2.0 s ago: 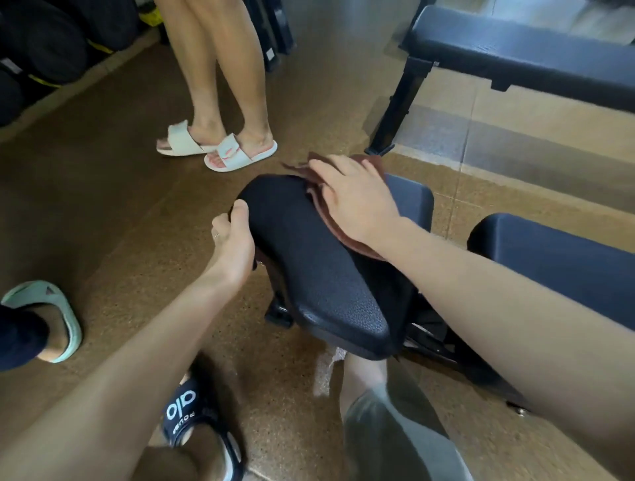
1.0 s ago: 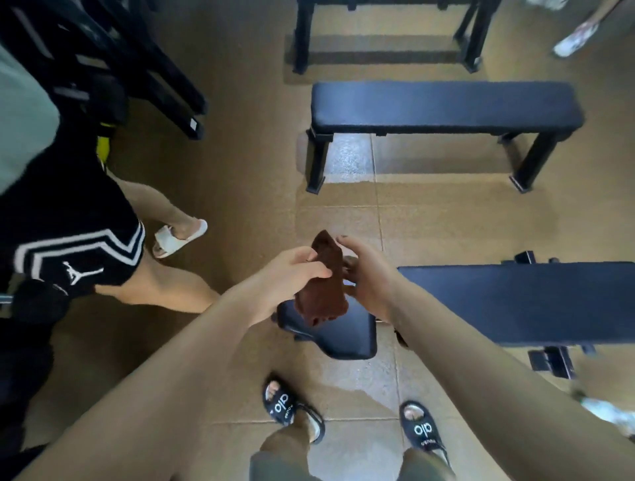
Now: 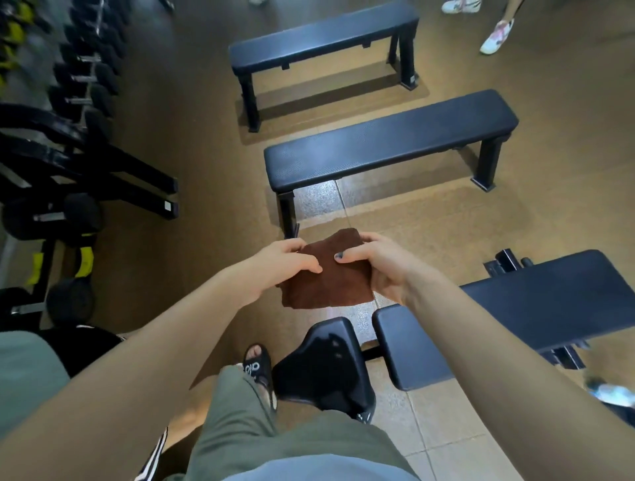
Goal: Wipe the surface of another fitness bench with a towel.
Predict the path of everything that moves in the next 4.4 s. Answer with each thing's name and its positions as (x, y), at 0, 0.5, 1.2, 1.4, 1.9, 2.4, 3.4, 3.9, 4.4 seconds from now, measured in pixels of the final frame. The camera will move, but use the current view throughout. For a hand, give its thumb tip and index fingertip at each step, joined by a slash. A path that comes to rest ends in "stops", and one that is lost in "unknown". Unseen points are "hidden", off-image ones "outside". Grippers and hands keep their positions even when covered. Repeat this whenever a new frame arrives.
brown towel: (328, 273) (304, 182) (266, 116) (273, 119) (288, 142) (297, 157) (288, 148) (283, 144) (300, 145)
left hand: (318, 263)/(319, 257) (295, 169)/(296, 158) (264, 105)/(264, 103) (267, 107)/(264, 119) (286, 141)/(284, 132) (299, 159)/(292, 149) (288, 148)/(286, 143) (282, 143)/(280, 137) (301, 144)/(301, 139)
right hand: (336, 266)/(332, 249) (306, 175)/(319, 182) (269, 111)/(267, 114) (269, 108)/(278, 118) (303, 152)/(316, 146) (319, 160)/(322, 157) stops

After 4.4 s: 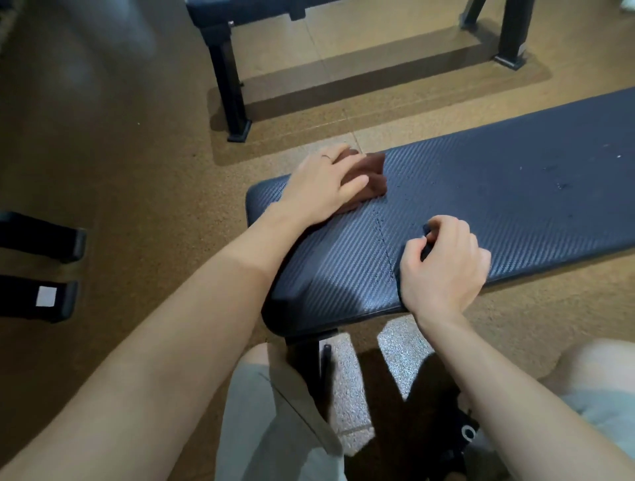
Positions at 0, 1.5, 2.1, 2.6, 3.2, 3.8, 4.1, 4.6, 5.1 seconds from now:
brown towel: (357, 178) (366, 161) (346, 250) (307, 313) (409, 289) (422, 282) (471, 222) (430, 174) (431, 167)
left hand: (362, 178)/(357, 163) (370, 149)/(364, 144) (346, 252)/(348, 228) (303, 333)/(306, 291) (403, 312)/(404, 268) (420, 303)/(423, 258) (485, 226)/(458, 201) (436, 176)/(420, 162) (437, 168)/(424, 156)
right hand: (423, 237)/(429, 229) (423, 240)/(429, 234) (424, 240)/(430, 234) (427, 238)/(430, 233) (514, 212)/(503, 183) (549, 195)/(531, 180) (540, 196)/(525, 180) stops

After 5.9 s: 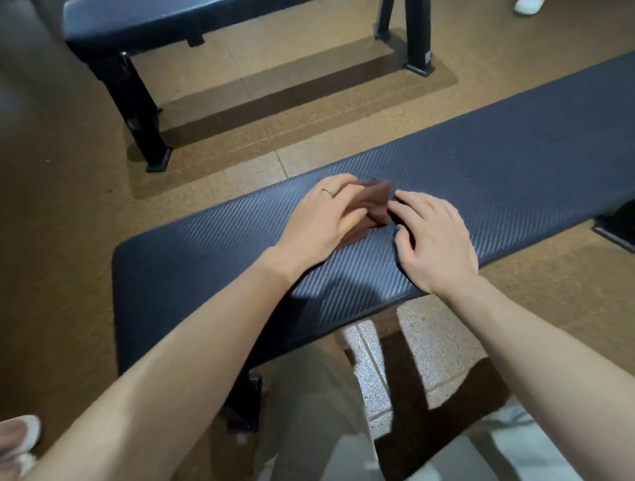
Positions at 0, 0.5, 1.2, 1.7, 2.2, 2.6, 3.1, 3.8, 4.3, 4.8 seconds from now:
brown towel: (363, 205) (366, 236) (461, 252) (482, 251) (463, 242) (419, 162) (382, 143) (424, 143) (449, 148) (466, 155)
left hand: (364, 213)/(365, 193) (361, 241)/(354, 222) (463, 269)/(449, 237) (484, 269)/(471, 233) (468, 251)/(457, 218) (428, 157)/(408, 147) (393, 137)/(373, 136) (427, 142)/(419, 127) (457, 147)/(439, 136) (472, 154)/(460, 141)
right hand: (401, 228)/(392, 206) (407, 228)/(397, 207) (487, 177)/(475, 172) (494, 182)/(477, 174) (497, 182)/(477, 175) (485, 185)/(478, 173) (484, 184)/(478, 169) (485, 181)/(477, 168) (486, 176)/(480, 154) (535, 155)/(523, 140)

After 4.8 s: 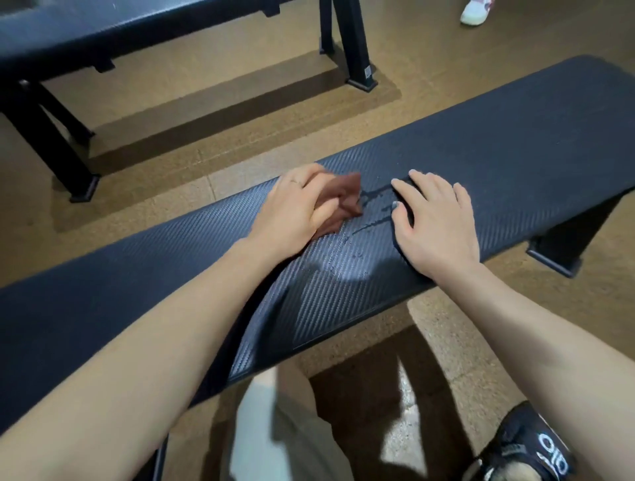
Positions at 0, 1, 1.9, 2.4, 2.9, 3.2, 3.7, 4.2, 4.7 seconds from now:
brown towel: (334, 200) (280, 362) (383, 300) (439, 238) (384, 171) (411, 215) (336, 155) (406, 128) (447, 203)
left hand: (334, 202)/(332, 184) (267, 381)/(280, 342) (380, 324)/(381, 279) (446, 238)/(434, 217) (388, 168)/(374, 158) (417, 219)/(404, 200) (337, 145)/(333, 135) (411, 120)/(399, 115) (455, 204)/(444, 187)
right hand: (403, 201)/(400, 181) (410, 202)/(405, 184) (476, 176)/(463, 175) (480, 180)/(463, 169) (473, 178)/(463, 168) (472, 183)/(462, 168) (478, 177)/(465, 165) (481, 176)/(467, 167) (526, 147)/(519, 143)

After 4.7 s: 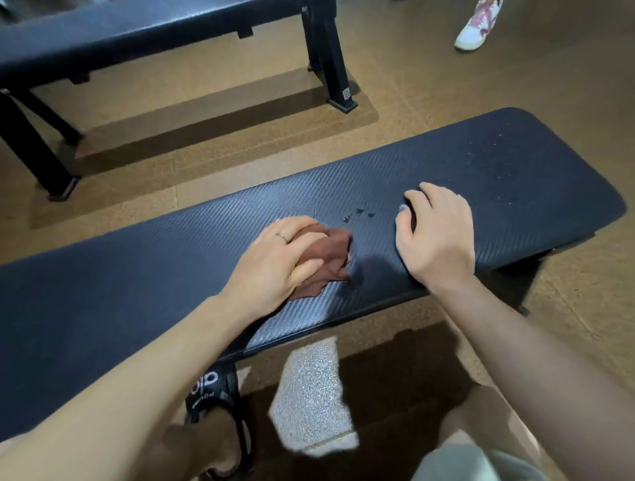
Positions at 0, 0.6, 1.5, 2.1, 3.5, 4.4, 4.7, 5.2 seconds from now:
brown towel: (319, 258) (348, 320) (426, 282) (370, 298) (337, 165) (426, 141) (422, 212) (463, 179)
left hand: (321, 261)/(324, 239) (339, 346)/(349, 308) (414, 299)/(419, 256) (370, 307)/(371, 268) (345, 148)/(347, 141) (428, 130)/(412, 131) (422, 217)/(418, 198) (463, 175)/(449, 166)
right hand: (414, 206)/(418, 199) (412, 208)/(414, 196) (439, 202)/(436, 195) (470, 203)/(465, 191) (460, 199)/(467, 187) (470, 202)/(470, 191) (542, 186)/(544, 178) (554, 188)/(549, 178)

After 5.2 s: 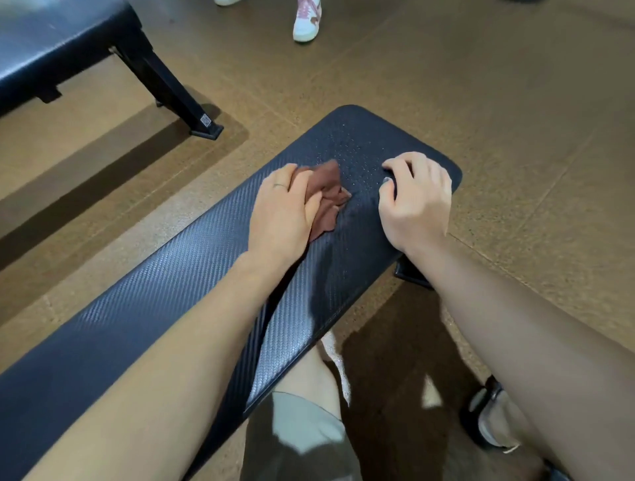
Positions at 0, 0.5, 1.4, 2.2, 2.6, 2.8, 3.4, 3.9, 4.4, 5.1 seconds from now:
brown towel: (319, 196) (354, 286) (390, 233) (405, 191) (352, 199) (387, 159) (368, 153) (344, 145) (358, 153) (286, 166)
left hand: (315, 196)/(305, 186) (348, 297)/(343, 258) (407, 242)/(374, 209) (407, 185)/(395, 164) (352, 194)/(343, 173) (386, 152)/(374, 138) (364, 151)/(358, 132) (222, 155)/(215, 159) (216, 171)/(223, 200) (208, 169)/(216, 200)
right hand: (396, 178)/(391, 168) (391, 178)/(387, 167) (419, 142)/(408, 125) (430, 148)/(415, 152) (428, 142)/(417, 138) (430, 143)/(417, 141) (437, 145)/(422, 155) (354, 126)/(352, 96) (323, 159)/(324, 149) (267, 150)/(266, 154)

